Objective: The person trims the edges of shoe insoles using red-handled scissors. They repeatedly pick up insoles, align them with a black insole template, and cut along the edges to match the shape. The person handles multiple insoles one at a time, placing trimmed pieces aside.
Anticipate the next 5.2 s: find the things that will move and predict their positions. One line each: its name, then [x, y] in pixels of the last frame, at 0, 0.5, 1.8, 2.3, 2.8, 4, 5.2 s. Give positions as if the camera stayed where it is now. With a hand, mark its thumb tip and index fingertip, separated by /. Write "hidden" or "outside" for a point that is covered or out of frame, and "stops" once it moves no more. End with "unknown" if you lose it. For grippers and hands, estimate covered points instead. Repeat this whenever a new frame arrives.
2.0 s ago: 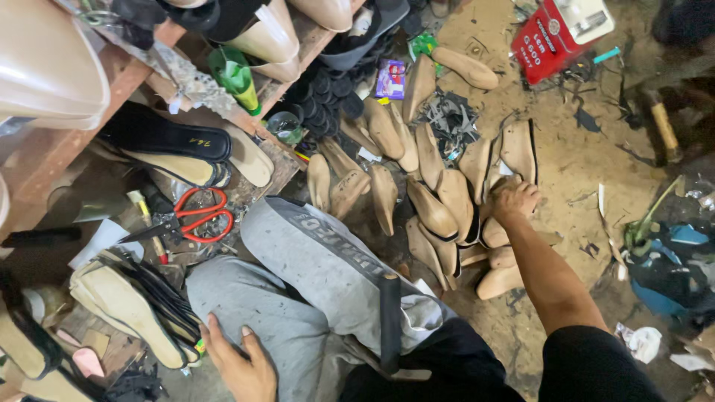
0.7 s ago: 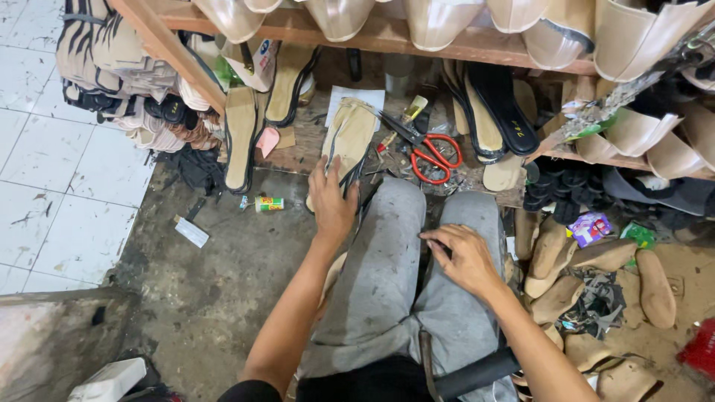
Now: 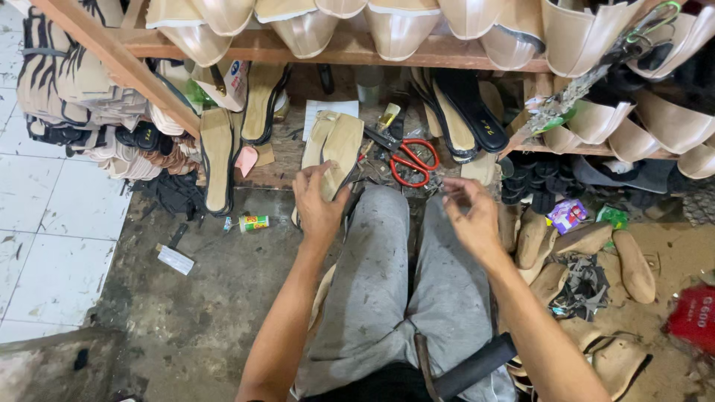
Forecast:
black insole with tan underside: [469, 108] [461, 99] hidden [417, 186] [440, 196] [444, 185] [514, 162]
black insole with tan underside: hidden hidden [389, 170] [405, 186] [386, 179] [380, 167] [388, 143]
black insole with tan underside: hidden hidden [438, 170] [413, 186] [404, 192] [390, 183] [454, 149]
tan insole with black edging: [341, 151] [327, 141] [322, 155] stops
left hand: [347, 188]/[328, 162] [338, 187]/[312, 159] [403, 205]/[403, 178] [426, 232]/[404, 184] [405, 225]/[404, 193] [376, 214]/[382, 193] [383, 188]/[381, 163]
right hand: [447, 200]/[446, 180] [465, 132]/[482, 101] [470, 202]/[455, 188] [431, 240]/[431, 202] [447, 237]/[447, 202] [416, 245]/[425, 224] [468, 198]/[487, 178]

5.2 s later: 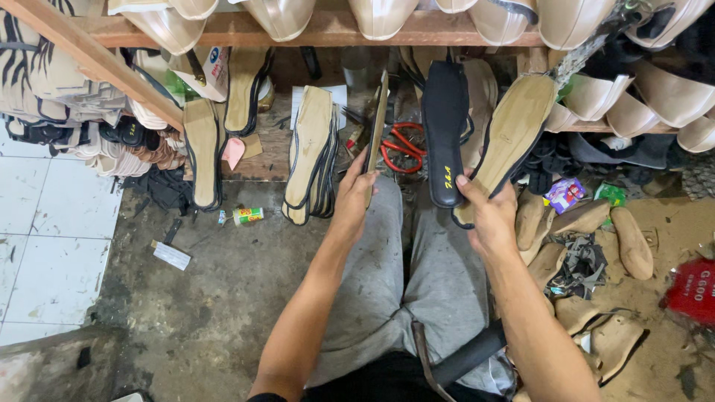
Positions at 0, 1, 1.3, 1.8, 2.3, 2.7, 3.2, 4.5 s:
black insole with tan underside: [508, 143] [439, 131] [445, 140] [502, 162] [525, 187] [499, 169] [469, 215] [479, 206]
black insole with tan underside: [377, 128] [406, 109] [397, 123] [396, 135] [441, 84] [451, 92] stops
black insole with tan underside: [445, 132] [432, 126] [417, 135] [434, 149] [464, 98] [473, 104] stops
left hand: [373, 176]/[371, 149] [423, 153]/[404, 124] [429, 168]/[401, 144] [432, 180]/[409, 156] [440, 96]/[433, 76] [469, 161]/[457, 123] [449, 185]/[488, 189] [459, 182]/[491, 192]
right hand: [461, 183]/[480, 161] [441, 177]/[453, 145] [435, 194]/[437, 171] [466, 202]/[469, 181] [496, 214]/[493, 194] [475, 220]/[507, 175] [547, 235]/[542, 225] [487, 227]/[490, 221]

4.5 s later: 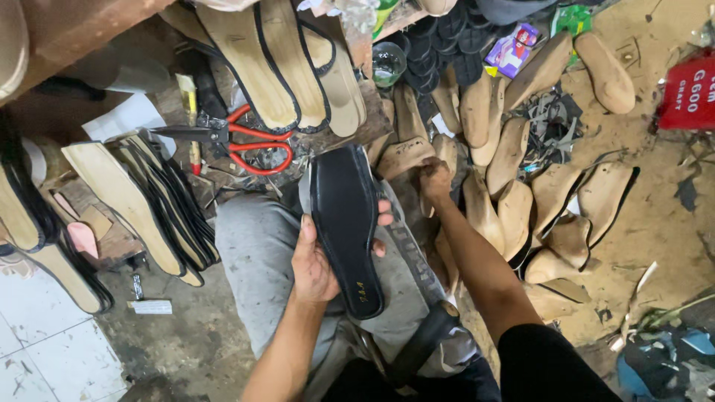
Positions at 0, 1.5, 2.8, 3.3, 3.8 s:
black insole with tan underside: [346, 227] [362, 207] [336, 281] [235, 316] hidden
wooden shoe last: [404, 157] [413, 182] [425, 368] outside outside
left hand: [301, 218]/[361, 189] [314, 195]/[377, 170] [290, 276]/[343, 234] [271, 343]/[268, 284] [143, 317]/[202, 255]
right hand: [418, 163]/[419, 153] [356, 177]/[360, 152] [457, 328]/[462, 253] outside/[329, 341] [320, 394]/[313, 327]

